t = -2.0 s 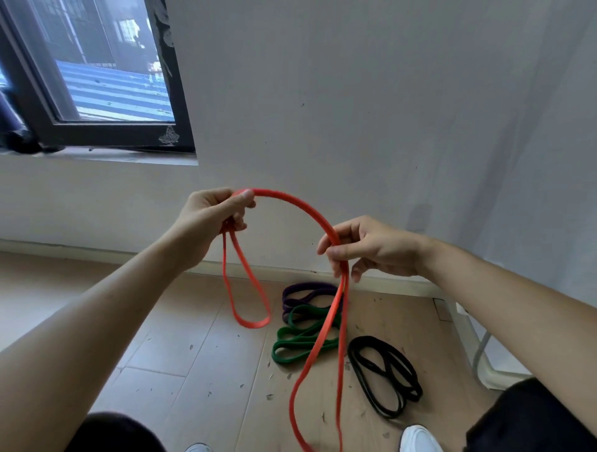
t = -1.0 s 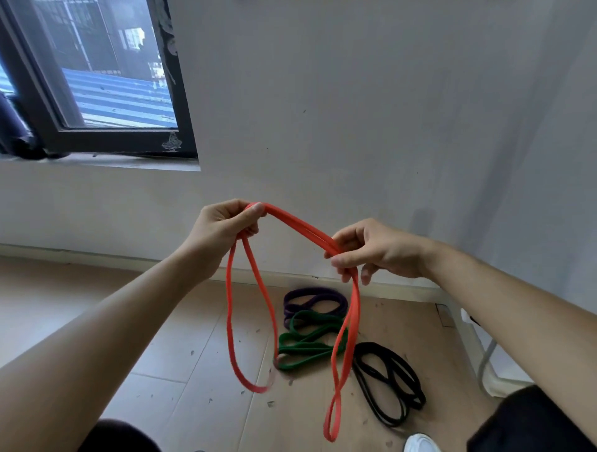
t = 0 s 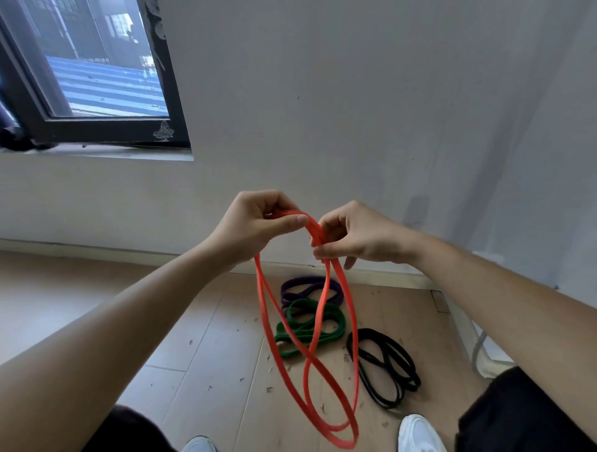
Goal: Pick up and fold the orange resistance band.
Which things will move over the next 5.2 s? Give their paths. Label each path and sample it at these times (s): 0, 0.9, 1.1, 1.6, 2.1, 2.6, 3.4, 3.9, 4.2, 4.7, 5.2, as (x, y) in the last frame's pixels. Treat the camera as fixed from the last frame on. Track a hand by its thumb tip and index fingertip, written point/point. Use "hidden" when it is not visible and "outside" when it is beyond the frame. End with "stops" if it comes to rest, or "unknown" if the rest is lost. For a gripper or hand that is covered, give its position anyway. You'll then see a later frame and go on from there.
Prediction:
orange resistance band: (308, 223) (299, 217) (296, 219) (311, 223) (309, 194) (287, 188) (256, 210) (251, 214) (239, 203) (219, 219) (227, 213)
left hand: (304, 220)/(300, 219) (273, 202)/(274, 199) (263, 197)/(264, 195) (281, 250)/(280, 248) (297, 200)/(301, 212) (261, 166)/(271, 176) (215, 187)/(224, 197) (212, 186)/(220, 196) (197, 169)/(207, 178) (192, 192)/(198, 202) (201, 197)/(207, 207)
right hand: (316, 252)/(314, 246) (336, 248)/(332, 247) (343, 256)/(342, 254) (339, 237)/(334, 239) (330, 215)/(324, 216) (335, 266)/(329, 263) (337, 279)/(333, 279) (341, 296)/(334, 291) (365, 305)/(354, 301) (356, 255)/(359, 246) (379, 201)/(375, 214)

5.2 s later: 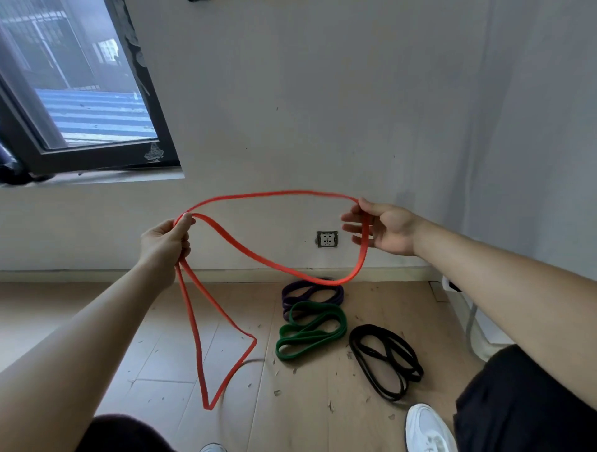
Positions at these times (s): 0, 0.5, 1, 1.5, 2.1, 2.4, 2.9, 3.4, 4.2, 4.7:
orange resistance band: (215, 226) (227, 216) (266, 217) (272, 212) (299, 213) (298, 217) (286, 259) (272, 271) (297, 242) (305, 292)
left hand: (189, 214)/(196, 222) (204, 204)/(213, 212) (272, 217)/(273, 225) (273, 241)/(274, 240) (283, 223)/(286, 223) (292, 220)/(294, 217) (280, 208)/(283, 203) (240, 190)/(239, 180) (202, 265)/(207, 254) (270, 274)/(270, 251)
right hand: (357, 201)/(354, 213) (358, 278)/(355, 275) (298, 244)/(287, 230) (293, 198)/(288, 204) (318, 234)/(313, 236) (301, 254)/(298, 253) (267, 264)/(260, 254) (267, 280)/(268, 278) (313, 252)/(310, 249) (293, 250)/(288, 241)

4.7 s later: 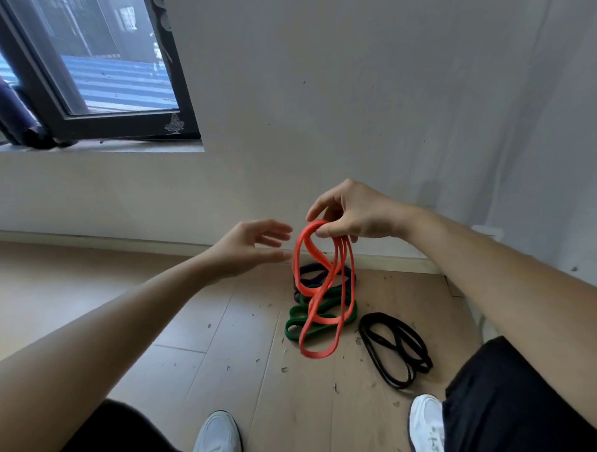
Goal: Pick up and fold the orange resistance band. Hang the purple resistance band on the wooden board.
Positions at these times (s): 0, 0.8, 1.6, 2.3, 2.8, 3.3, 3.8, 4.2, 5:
orange resistance band: (328, 275) (299, 227) (317, 284) (313, 329) (319, 391) (309, 396) stops
left hand: (291, 254)/(291, 231) (273, 237)/(277, 236) (336, 317)/(294, 257) (293, 338)/(295, 324) (291, 374)/(295, 355) (285, 378)/(278, 350) (287, 331)/(290, 328) (302, 282)/(300, 279) (296, 277)/(296, 271)
right hand: (317, 231)/(311, 221) (320, 241)/(314, 235) (309, 251)/(299, 245) (343, 312)/(336, 301) (345, 369)/(339, 359) (345, 376)/(345, 362) (353, 333)/(352, 332) (352, 283)/(356, 282) (345, 263)/(346, 260)

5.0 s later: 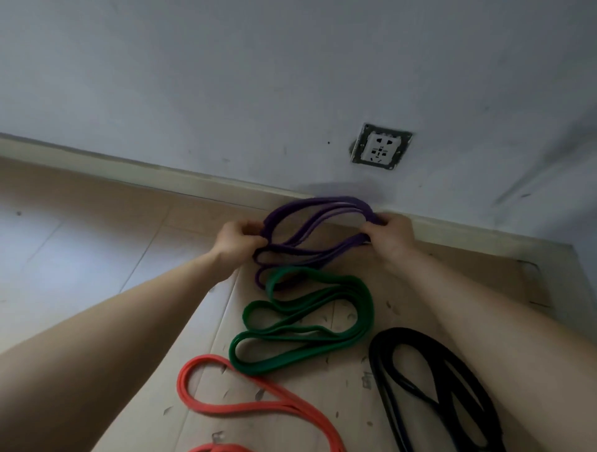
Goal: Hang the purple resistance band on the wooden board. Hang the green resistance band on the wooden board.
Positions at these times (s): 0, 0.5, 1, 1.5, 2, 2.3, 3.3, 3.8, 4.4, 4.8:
purple resistance band: (315, 231) (339, 146) hidden hidden hidden hidden hidden hidden hidden hidden
green resistance band: (303, 319) (303, 319) (303, 319) (303, 319) (303, 319) (303, 319) (303, 319) (303, 319) (303, 319) (310, 301)
left hand: (264, 242)/(266, 230) (301, 129)/(274, 68) unknown
right hand: (362, 227)/(363, 220) (334, 111)/(335, 77) unknown

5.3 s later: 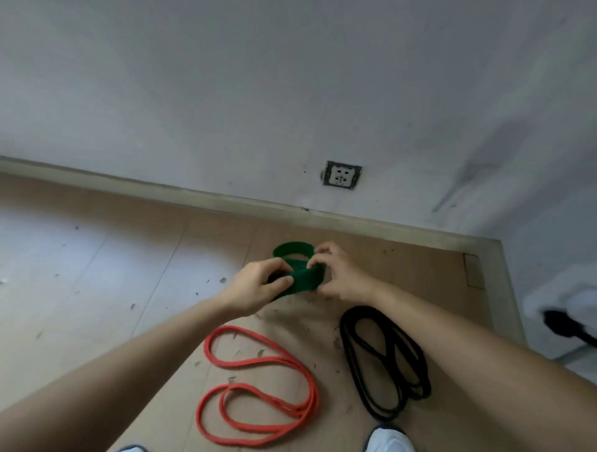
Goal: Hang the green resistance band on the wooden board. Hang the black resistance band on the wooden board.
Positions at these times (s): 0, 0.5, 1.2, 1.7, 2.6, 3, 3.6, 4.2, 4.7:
green resistance band: (298, 272) (302, 252) outside hidden hidden hidden hidden hidden hidden
left hand: (292, 278)/(292, 279) (274, 244)/(268, 208) unknown
right hand: (311, 293)/(307, 273) (293, 244)/(293, 228) unknown

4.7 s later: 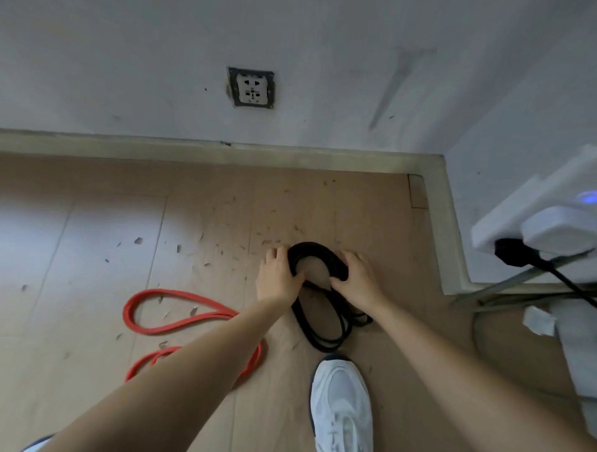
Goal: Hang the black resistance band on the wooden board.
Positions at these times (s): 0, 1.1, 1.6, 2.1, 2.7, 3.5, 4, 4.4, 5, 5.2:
left hand: (302, 271)/(288, 247) (248, 273)/(254, 246) unknown
right hand: (329, 278)/(340, 251) (273, 290)/(257, 245) unknown

